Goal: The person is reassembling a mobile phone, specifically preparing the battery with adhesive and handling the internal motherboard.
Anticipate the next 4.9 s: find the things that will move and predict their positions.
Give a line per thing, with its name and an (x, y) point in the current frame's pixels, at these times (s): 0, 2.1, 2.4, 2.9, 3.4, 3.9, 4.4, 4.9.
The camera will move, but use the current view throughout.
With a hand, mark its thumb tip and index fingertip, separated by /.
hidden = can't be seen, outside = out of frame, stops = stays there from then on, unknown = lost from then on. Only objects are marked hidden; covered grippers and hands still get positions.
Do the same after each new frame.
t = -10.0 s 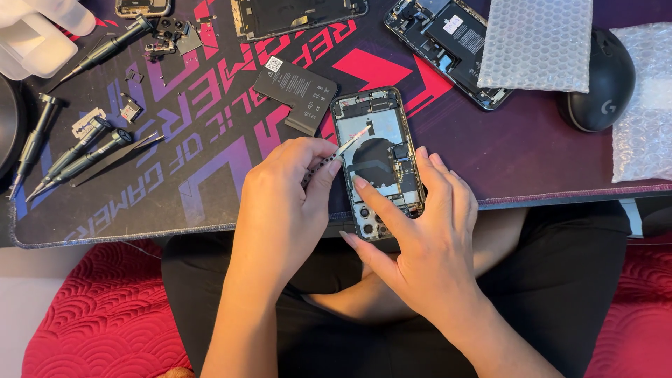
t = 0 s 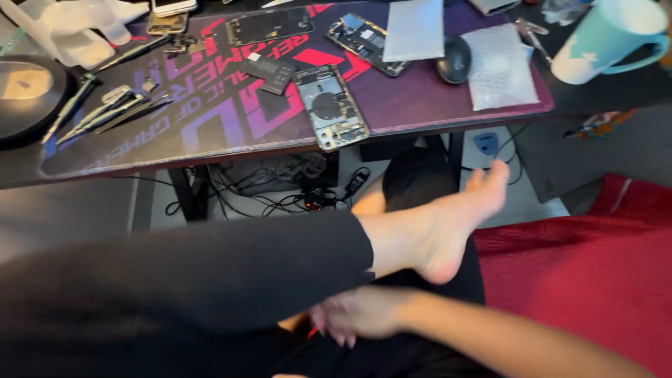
open phone chassis: (331, 107) (323, 111) (262, 111) (231, 130) (251, 116) (267, 103) stops
black L-shaped phone battery: (269, 70) (269, 70) (269, 70) (265, 76) (350, 11) (384, 122) (386, 123) (399, 155)
left hand: (434, 241)/(481, 209) (332, 143)/(307, 101) (245, 140)/(245, 90) (201, 164)/(209, 105) (217, 142)/(235, 86) (315, 118)/(317, 91) (370, 122)/(364, 107) (366, 128)/(381, 137)
right hand: (330, 321)/(336, 337) (397, 152)/(392, 113) (312, 136)/(300, 87) (270, 100)/(273, 58) (354, 18)/(362, 8) (395, 125)/(402, 114) (410, 162)/(403, 123) (416, 183)/(409, 174)

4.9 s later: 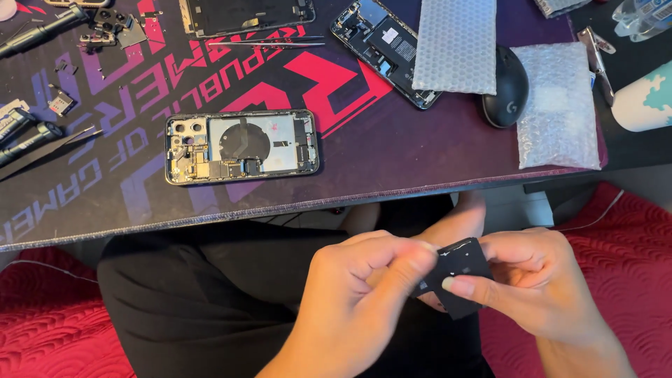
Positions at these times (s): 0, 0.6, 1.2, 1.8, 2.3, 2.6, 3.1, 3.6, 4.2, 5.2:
open phone chassis: (242, 146) (242, 146) (242, 146) (242, 146) (242, 146) (242, 146) (242, 146) (247, 144) (306, 180) (254, 164)
black L-shaped phone battery: (454, 273) (480, 293) (450, 307) (468, 280) (463, 8) (415, 44) (392, 38) stops
gray precision screwdriver: (10, 122) (10, 122) (10, 122) (10, 122) (10, 122) (10, 122) (10, 122) (10, 122) (8, 138) (149, 254)
left hand: (422, 259)/(440, 266) (451, 304)/(454, 278) (400, 301)/(405, 289) (372, 319)/(361, 335) (313, 272)/(280, 227) (311, 269)/(274, 224) (78, 196)/(50, 170) (47, 143)/(26, 143) (18, 150)/outside (141, 186)/(135, 188)
right hand: (462, 293)/(453, 278) (469, 319)/(470, 294) (449, 330)/(447, 306) (475, 304)/(475, 278) (469, 28)/outside (431, 59)/(422, 25) (333, 169)/(330, 44) (291, 190)/(286, 80) (353, 233)/(363, 134) (280, 247)/(256, 189)

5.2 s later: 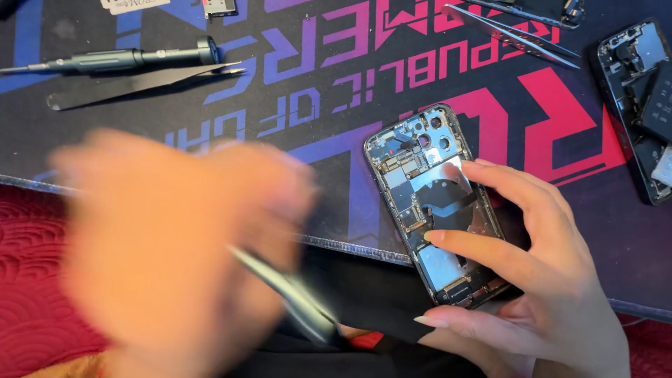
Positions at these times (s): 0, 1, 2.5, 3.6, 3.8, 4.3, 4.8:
phone motherboard: (403, 194) (403, 194) (403, 194) (401, 180) (402, 178) (408, 156) hidden
gray precision screwdriver: (286, 291) (365, 309) (384, 306) (369, 289) (369, 287) (358, 237) (360, 226)
left hand: (307, 191)/(290, 184) (423, 250)/(414, 229) (418, 209)/(417, 252) (388, 216)/(403, 196) (395, 211)/(408, 187) (393, 168)/(402, 143) (392, 143)/(402, 114)
right hand: (429, 324)/(433, 242) (423, 330)/(432, 242) (431, 306)/(449, 203) (420, 303)/(422, 176) (424, 308)/(451, 153) (412, 311)/(474, 138) (412, 312)/(476, 138)

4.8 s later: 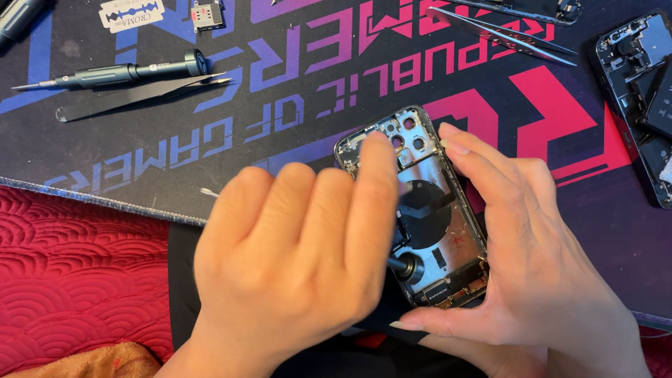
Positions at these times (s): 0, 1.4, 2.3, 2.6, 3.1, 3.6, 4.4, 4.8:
open phone chassis: (416, 208) (401, 215) (408, 240) stops
phone motherboard: hidden (387, 201) outside outside outside outside outside outside
gray precision screwdriver: (331, 240) (371, 292) outside outside outside outside outside outside
left hand: (359, 158)/(367, 130) (401, 210)/(408, 189) outside outside outside outside outside outside
right hand: (399, 323)/(455, 148) (405, 307)/(440, 155) outside/(548, 372) outside outside outside outside outside

